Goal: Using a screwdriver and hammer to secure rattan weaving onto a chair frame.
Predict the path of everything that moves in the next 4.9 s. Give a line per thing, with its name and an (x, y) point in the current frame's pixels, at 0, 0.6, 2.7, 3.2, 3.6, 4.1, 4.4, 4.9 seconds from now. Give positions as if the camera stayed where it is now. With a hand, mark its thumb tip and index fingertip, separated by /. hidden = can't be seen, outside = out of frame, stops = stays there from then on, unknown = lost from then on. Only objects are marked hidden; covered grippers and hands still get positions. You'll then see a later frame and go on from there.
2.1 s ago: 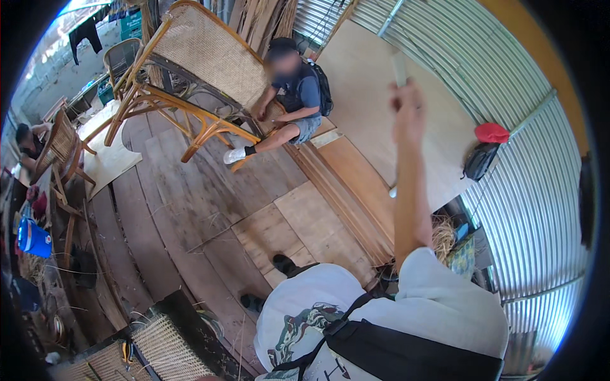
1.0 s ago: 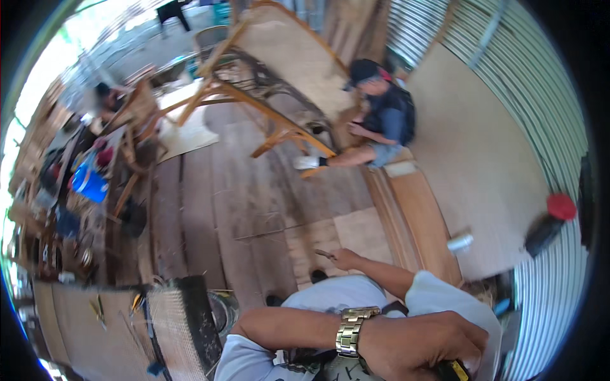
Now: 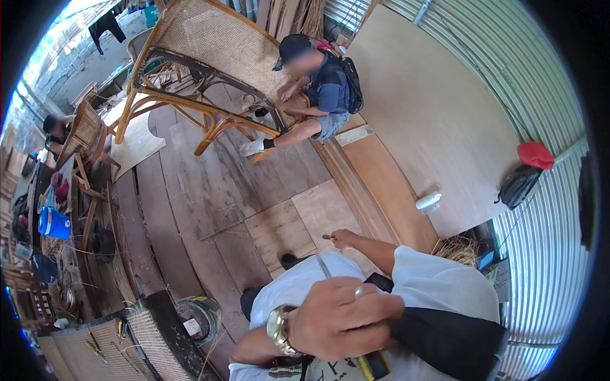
metal rod hammer with worn brown tip: (330, 237) (324, 241) (124, 283) (143, 260) (165, 269) (184, 228) (210, 184) (189, 199)
black and yellow screwdriver: (370, 360) (342, 363) (150, 359) (149, 356) (157, 338) (157, 328) (153, 321) (148, 310)
small blue cloth: outside outside outside (147, 351) (156, 337) (164, 327) (148, 354) (157, 349)
left hand: (370, 342)/(360, 336) outside/(396, 341) (152, 358)/(152, 360) (152, 358)/(145, 356) (162, 343)/(159, 341) (161, 330)/(160, 328) (145, 352)/(146, 354) (158, 350)/(157, 353)
right hand: (332, 242)/(332, 240) (326, 242)/(327, 240) (133, 283)/(126, 274) (150, 261)/(147, 253) (175, 272)/(171, 262) (199, 229)/(194, 222) (225, 183)/(219, 178) (205, 194)/(201, 190)

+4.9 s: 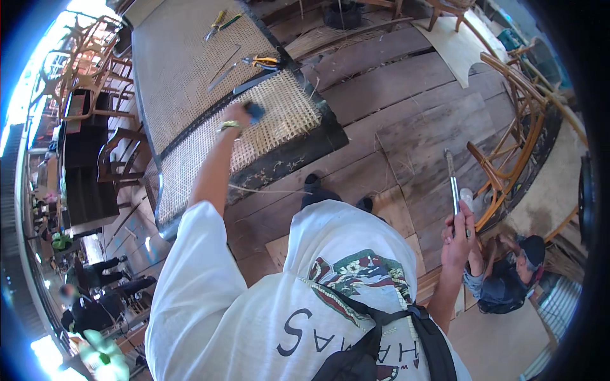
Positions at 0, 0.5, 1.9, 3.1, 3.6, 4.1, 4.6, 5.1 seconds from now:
metal rod hammer with worn brown tip: (455, 189) (442, 195) (389, 150) (409, 176) (406, 178) (373, 149) (337, 119) (314, 152)
black and yellow screwdriver: (310, 107) (319, 98) (271, 133) (252, 91) (207, 102) (200, 125) (225, 114) (231, 120)
small blue cloth: (254, 111) hidden (218, 119) (245, 89) (209, 105) (200, 107) stops
left hand: (252, 113)/(248, 109) (305, 102)/(306, 97) (268, 137)/(269, 131) (259, 99)/(253, 98) (214, 105)/(204, 99) (203, 123)/(204, 117) (235, 114)/(233, 109) (242, 123)/(239, 116)
right hand: (461, 215)/(461, 203) (446, 216)/(447, 208) (396, 170)/(400, 160) (416, 200)/(419, 188) (412, 201)/(415, 190) (378, 180)/(385, 162) (353, 143)/(351, 127) (330, 172)/(328, 158)

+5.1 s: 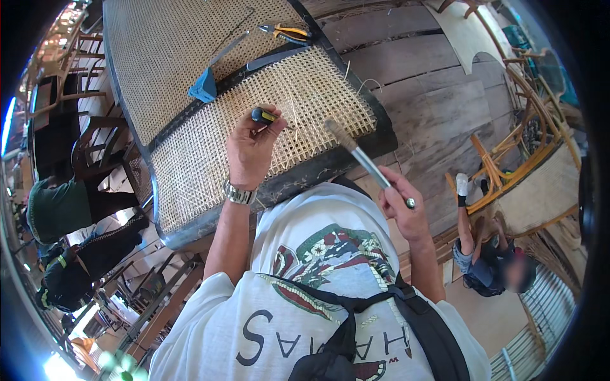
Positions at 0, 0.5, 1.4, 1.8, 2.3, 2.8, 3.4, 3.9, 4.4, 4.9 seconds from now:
metal rod hammer with worn brown tip: (367, 163) (320, 179) (346, 150) (360, 138) (375, 137) (371, 135) (348, 140) (367, 134) (345, 125) (311, 172)
black and yellow screwdriver: (266, 116) (254, 115) (284, 107) (275, 106) (231, 104) (263, 100) (285, 89) (252, 85) (273, 89) (270, 95)
left hand: (282, 121)/(277, 111) (269, 119)/(264, 113) (298, 119)/(291, 110) (291, 115)/(286, 107) (243, 102)/(238, 96) (278, 105)/(273, 98) (299, 103)/(292, 95) (270, 91)/(265, 84) (284, 96)/(278, 89) (283, 104)/(277, 96)
right hand: (387, 190)/(381, 171) (349, 200)/(339, 181) (375, 166)/(367, 150) (383, 163)/(376, 147) (389, 165)/(384, 149) (389, 163)/(383, 148) (370, 161)/(363, 147) (383, 161)/(375, 147) (365, 149)/(357, 137) (339, 187)/(329, 170)

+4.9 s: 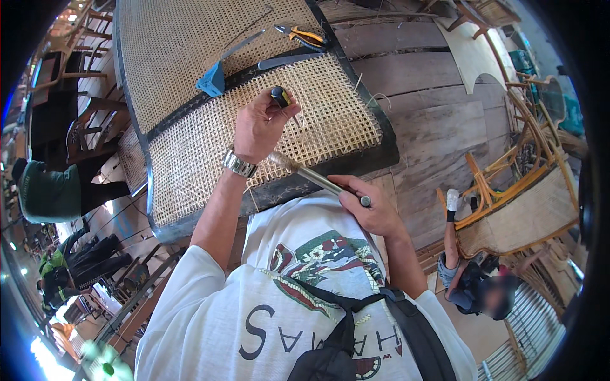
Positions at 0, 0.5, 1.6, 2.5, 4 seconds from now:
metal rod hammer with worn brown tip: (315, 178) (318, 172) (346, 125) (330, 131) (336, 91)
black and yellow screwdriver: (282, 98) (272, 101) (280, 75) (258, 76) (268, 60)
left hand: (294, 109)/(289, 100) (286, 106)/(280, 100) (297, 88)/(287, 82) (275, 81)/(269, 76) (279, 63)/(272, 61)
right hand: (342, 196)/(333, 179) (341, 187)/(333, 172) (358, 149)/(351, 139) (347, 153)/(340, 144) (346, 109)/(339, 103)

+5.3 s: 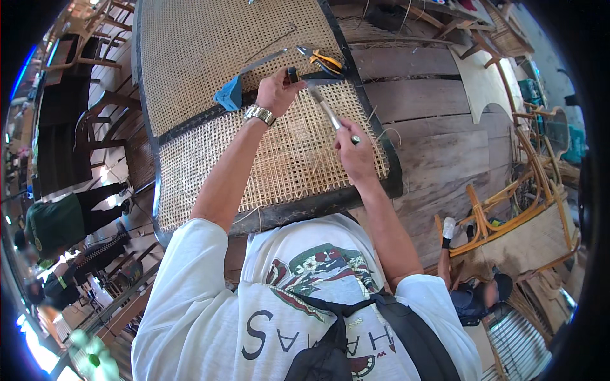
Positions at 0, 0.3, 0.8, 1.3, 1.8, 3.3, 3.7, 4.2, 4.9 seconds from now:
metal rod hammer with worn brown tip: (331, 114) (317, 136) (307, 146) (328, 137) (332, 118) (352, 125) (342, 122) (353, 125) (363, 133)
black and yellow screwdriver: (293, 75) (281, 81) (279, 83) (281, 79) (293, 77) (284, 74) (300, 78) (293, 81) (292, 85)
left hand: (303, 84)/(292, 78) (293, 86)/(285, 82) (292, 89)/(286, 85) (295, 85)/(288, 81) (302, 85)/(293, 79) (294, 79)/(286, 76) (310, 89)/(299, 83) (308, 93)/(297, 87) (308, 96)/(298, 91)
right hand: (343, 131)/(337, 124) (330, 150)/(325, 142) (320, 156)/(316, 150) (338, 150)/(332, 144) (344, 131)/(339, 124) (357, 142)/(349, 136) (358, 137)/(351, 130) (366, 140)/(359, 132) (371, 150)/(364, 141)

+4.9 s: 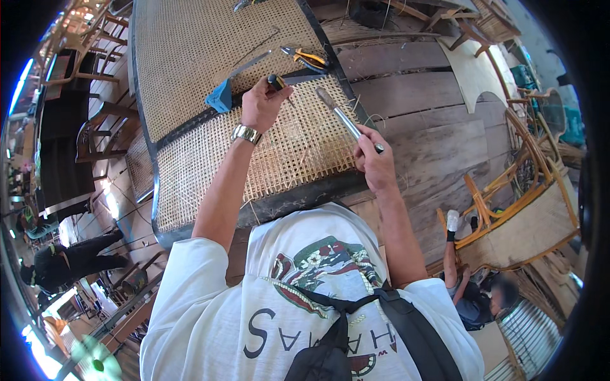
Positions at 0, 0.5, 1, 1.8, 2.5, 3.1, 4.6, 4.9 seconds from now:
metal rod hammer with worn brown tip: (347, 121) (345, 125) (341, 121) (334, 129) (416, 170) (390, 184) (372, 178) (370, 184)
black and yellow screwdriver: (276, 83) (281, 83) (282, 81) (282, 89) (233, 123) (271, 125) (293, 144) (286, 146)
left hand: (292, 91)/(283, 88) (291, 91)/(285, 86) (294, 88)/(284, 85) (293, 98)/(288, 94) (241, 117)/(242, 117) (280, 125)/(277, 118) (307, 152)/(302, 144) (304, 154)/(299, 147)
right hand: (357, 137)/(349, 129) (359, 141)/(352, 132) (352, 136)/(344, 130) (351, 140)/(345, 132) (422, 197)/(420, 182) (401, 207)/(397, 194) (389, 200)/(382, 185) (388, 207)/(380, 193)

